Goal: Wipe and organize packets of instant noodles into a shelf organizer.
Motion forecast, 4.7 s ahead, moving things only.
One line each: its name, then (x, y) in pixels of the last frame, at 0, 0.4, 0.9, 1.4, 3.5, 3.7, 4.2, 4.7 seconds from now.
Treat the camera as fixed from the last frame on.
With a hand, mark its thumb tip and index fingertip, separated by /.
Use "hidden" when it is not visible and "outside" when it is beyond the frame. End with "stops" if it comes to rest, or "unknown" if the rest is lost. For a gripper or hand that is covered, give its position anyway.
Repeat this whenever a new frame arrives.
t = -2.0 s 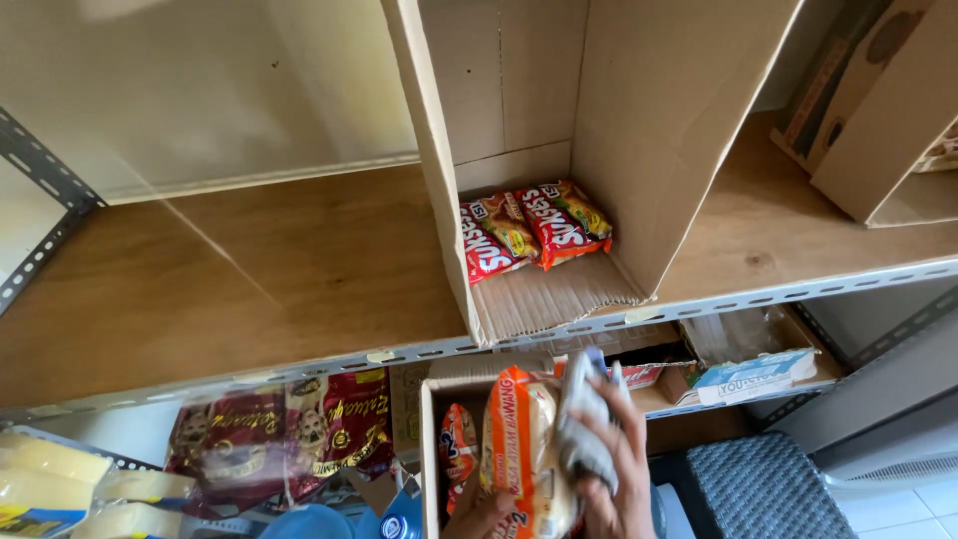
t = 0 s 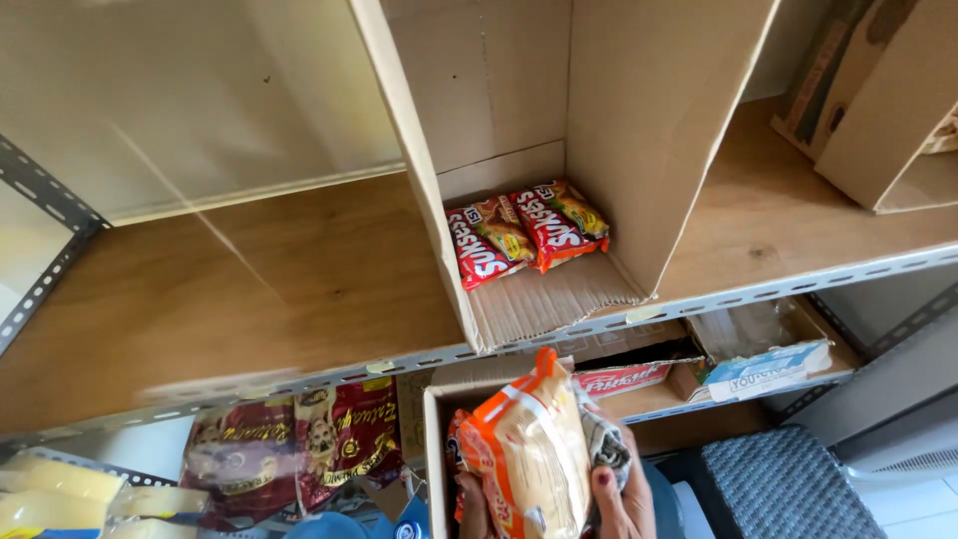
orange Sukses instant noodle packet: (527, 449) (526, 452) (494, 444) (531, 454) (464, 437) (520, 423) (507, 407) (520, 423)
gray checkered cloth: (602, 439) (604, 483) (575, 452) (625, 484) (561, 461) (612, 472) (610, 488) (620, 450)
right hand: (601, 475)/(597, 422) (560, 499)/(597, 434) (567, 492)/(574, 431) (629, 522)/(613, 460) (540, 498)/(549, 427) (569, 484)/(598, 429) (582, 503)/(616, 485) (577, 479)/(610, 432)

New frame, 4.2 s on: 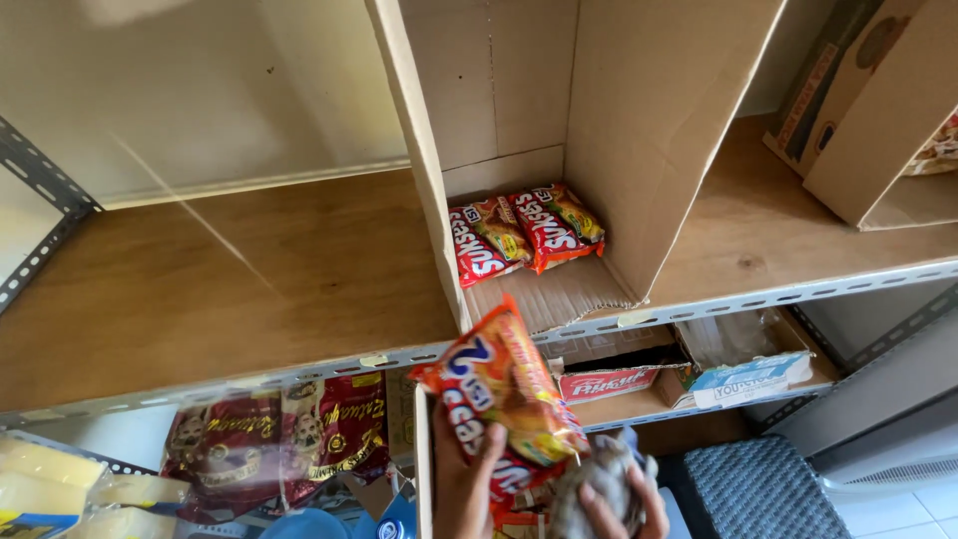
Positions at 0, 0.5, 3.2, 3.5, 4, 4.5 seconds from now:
orange Sukses instant noodle packet: (501, 404) (514, 420) (521, 413) (523, 418) (480, 408) (521, 383)
gray checkered cloth: (599, 487) (611, 446) (595, 413) (639, 426) (552, 461) (555, 446)
left hand: (501, 430)/(464, 385) (538, 447)/(462, 403) (514, 495)/(471, 448) (504, 466)/(465, 422) (493, 490)/(458, 450) (487, 444)/(458, 399)
right hand: (571, 502)/(605, 484) (568, 475)/(602, 428) (580, 461)/(577, 405) (661, 474)/(639, 405) (521, 496)/(546, 451) (546, 470)/(555, 427)

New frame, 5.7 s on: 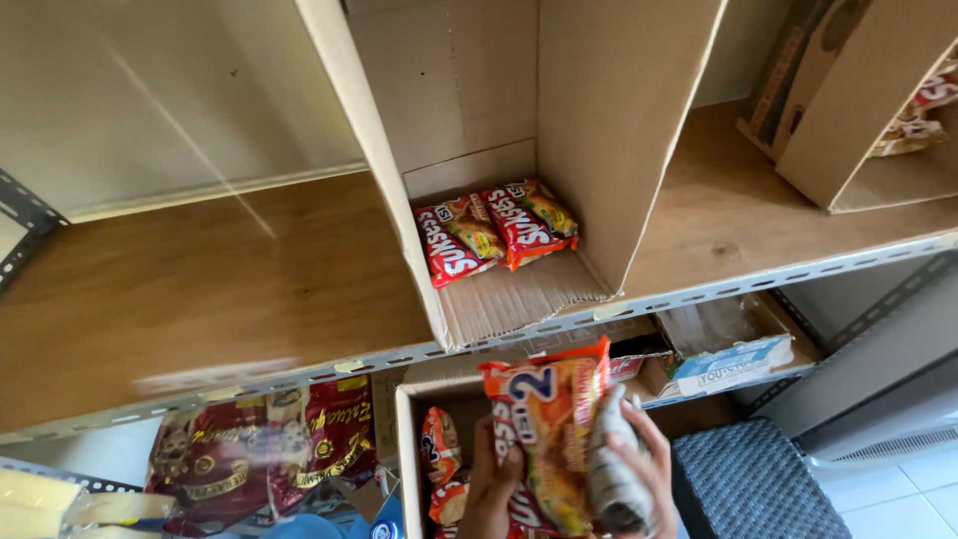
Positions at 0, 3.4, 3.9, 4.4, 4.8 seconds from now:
orange Sukses instant noodle packet: (549, 437) (530, 195) (497, 206) (480, 208) (477, 206)
gray checkered cloth: (617, 464) hidden hidden (660, 432) (637, 452)
left hand: (507, 439)/(509, 418) (566, 237)/(541, 155) (511, 220)/(478, 173) (525, 231)/(509, 167) (561, 367)/(562, 326)

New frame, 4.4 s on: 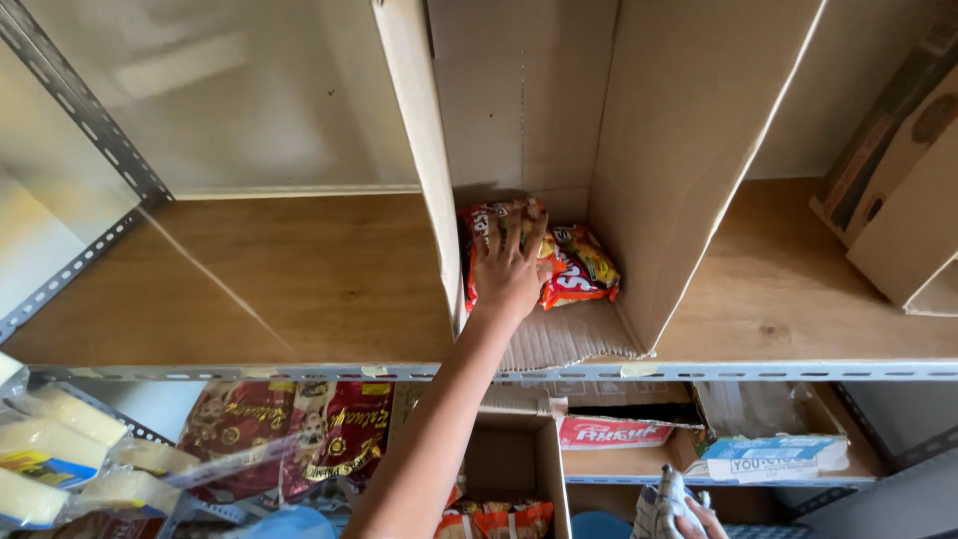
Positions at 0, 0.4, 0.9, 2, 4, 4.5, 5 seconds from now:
orange Sukses instant noodle packet: (497, 520) (497, 520) (500, 509) (488, 471) hidden hidden (471, 464)
gray checkered cloth: (666, 506) (625, 517) (560, 511) (530, 468) (519, 517) (528, 526) (555, 534)
left hand: (550, 271)/(542, 209) (554, 410)/(561, 369) (486, 493)/(487, 490) (483, 500)/(493, 488) unknown
right hand: (680, 517)/(684, 499) (603, 530)/(626, 490) (546, 525)/(561, 477) (522, 491)/(530, 448) (505, 531)/(501, 498) (504, 537)/(505, 514) outside/(552, 530)

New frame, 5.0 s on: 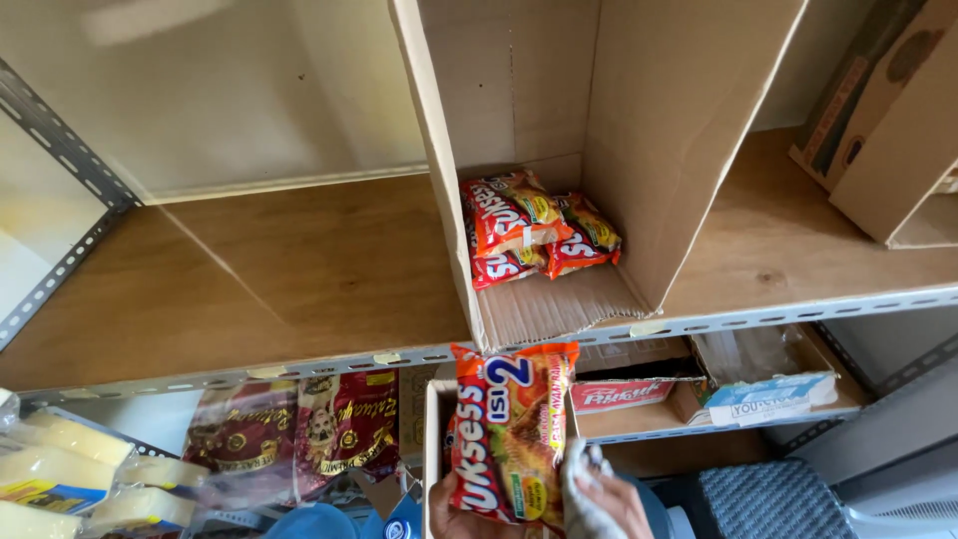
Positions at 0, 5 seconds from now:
orange Sukses instant noodle packet: (512, 434) (517, 455)
left hand: (444, 478)/(484, 416) outside/(510, 510)
right hand: (588, 520)/(588, 489) (595, 503)/(601, 470)

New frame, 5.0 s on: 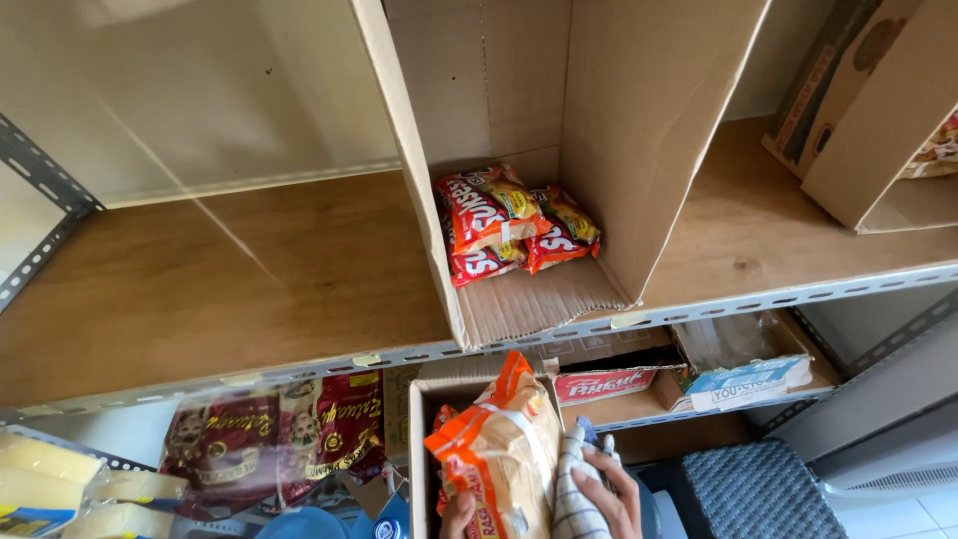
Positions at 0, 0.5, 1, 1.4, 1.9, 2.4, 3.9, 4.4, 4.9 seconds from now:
orange Sukses instant noodle packet: (501, 454) (568, 454) (694, 357) (592, 356) (592, 247) (578, 211) (541, 218) (553, 207) (542, 203)
gray checkered cloth: (581, 487) (642, 476) (733, 461) (632, 452) (630, 348) (580, 287) (564, 297) stops
left hand: outside/(497, 509) outside/(542, 440) (593, 387)/(560, 297) (603, 377)/(553, 310) (597, 246)/(570, 199) (562, 206)/(553, 200) (569, 218)/(521, 193) (567, 231)/(558, 176) (545, 264)/(518, 187)

